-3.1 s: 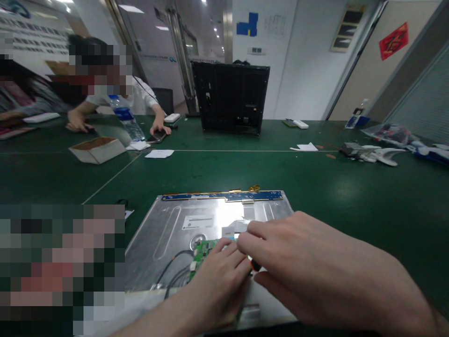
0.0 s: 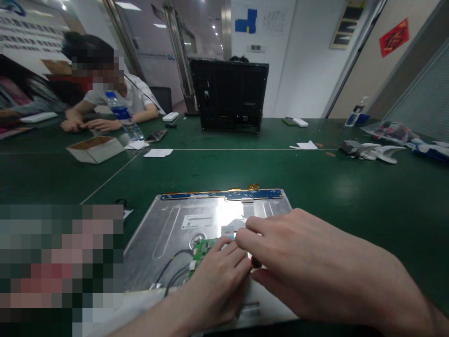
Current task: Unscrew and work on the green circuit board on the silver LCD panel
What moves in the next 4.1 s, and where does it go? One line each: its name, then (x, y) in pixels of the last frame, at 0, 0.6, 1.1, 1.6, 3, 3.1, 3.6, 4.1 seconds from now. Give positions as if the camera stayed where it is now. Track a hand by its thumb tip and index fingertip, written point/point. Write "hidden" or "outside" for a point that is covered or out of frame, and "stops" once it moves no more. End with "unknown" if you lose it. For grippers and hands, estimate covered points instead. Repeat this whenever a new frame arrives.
right hand: (259, 266)/(249, 263) (261, 271)/(250, 265) (259, 262)/(248, 259) (268, 264)/(248, 262) (266, 267)/(245, 267) (261, 265)/(246, 262) (272, 270)/(247, 269) (269, 277)/(251, 274)

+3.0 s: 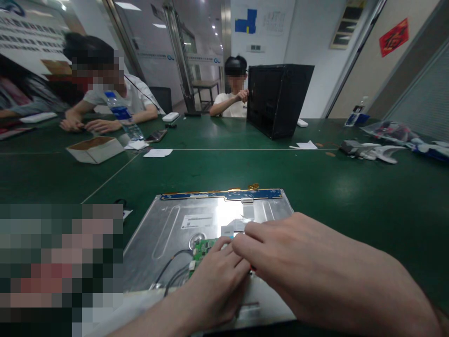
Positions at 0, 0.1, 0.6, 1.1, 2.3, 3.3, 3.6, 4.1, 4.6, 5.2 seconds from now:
right hand: (265, 269)/(244, 268) (260, 266)/(245, 264) (271, 271)/(246, 271) (269, 278)/(251, 276) (263, 278)/(243, 265) (260, 265)/(242, 260) (262, 276)/(246, 268) (262, 272)/(243, 260) (263, 271)/(242, 259) (264, 273)/(242, 263)

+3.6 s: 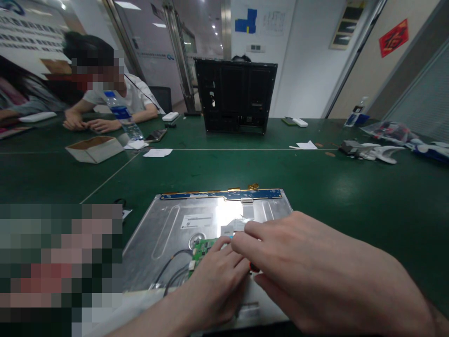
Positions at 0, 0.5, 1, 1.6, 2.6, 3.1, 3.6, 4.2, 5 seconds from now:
right hand: (261, 276)/(246, 267) (261, 271)/(243, 260) (263, 271)/(242, 259) (263, 273)/(242, 262) (266, 276)/(242, 262) (261, 272)/(244, 261) (259, 269)/(240, 257) (261, 273)/(236, 257) (260, 272)/(240, 259)

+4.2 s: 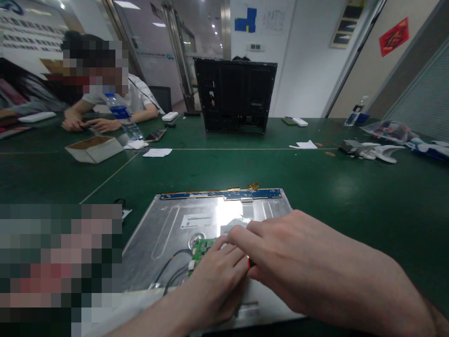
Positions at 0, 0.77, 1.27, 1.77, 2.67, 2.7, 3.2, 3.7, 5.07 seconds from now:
right hand: (260, 273)/(236, 257) (259, 272)/(239, 259) (259, 264)/(240, 257) (269, 271)/(239, 268) (258, 268)/(238, 258) (258, 270)/(238, 259) (262, 268)/(238, 265) (272, 272)/(238, 269) (269, 280)/(240, 272)

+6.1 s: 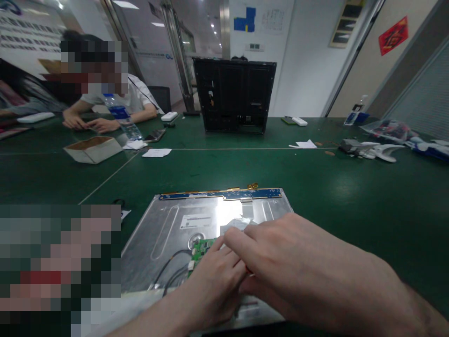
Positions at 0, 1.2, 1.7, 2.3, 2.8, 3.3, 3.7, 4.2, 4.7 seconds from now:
right hand: (249, 277)/(236, 262) (249, 269)/(237, 261) (242, 278)/(239, 265) (250, 286)/(238, 269) (255, 273)/(240, 272) (243, 276)/(239, 260) (250, 270)/(236, 268) (241, 277)/(237, 263) (241, 278)/(241, 272)

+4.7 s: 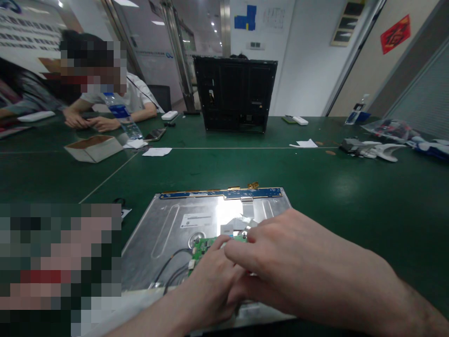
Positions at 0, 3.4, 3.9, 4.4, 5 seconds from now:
right hand: (241, 277)/(240, 271) (247, 286)/(238, 270) (247, 281)/(237, 270) (248, 282)/(238, 271) (246, 275)/(241, 262)

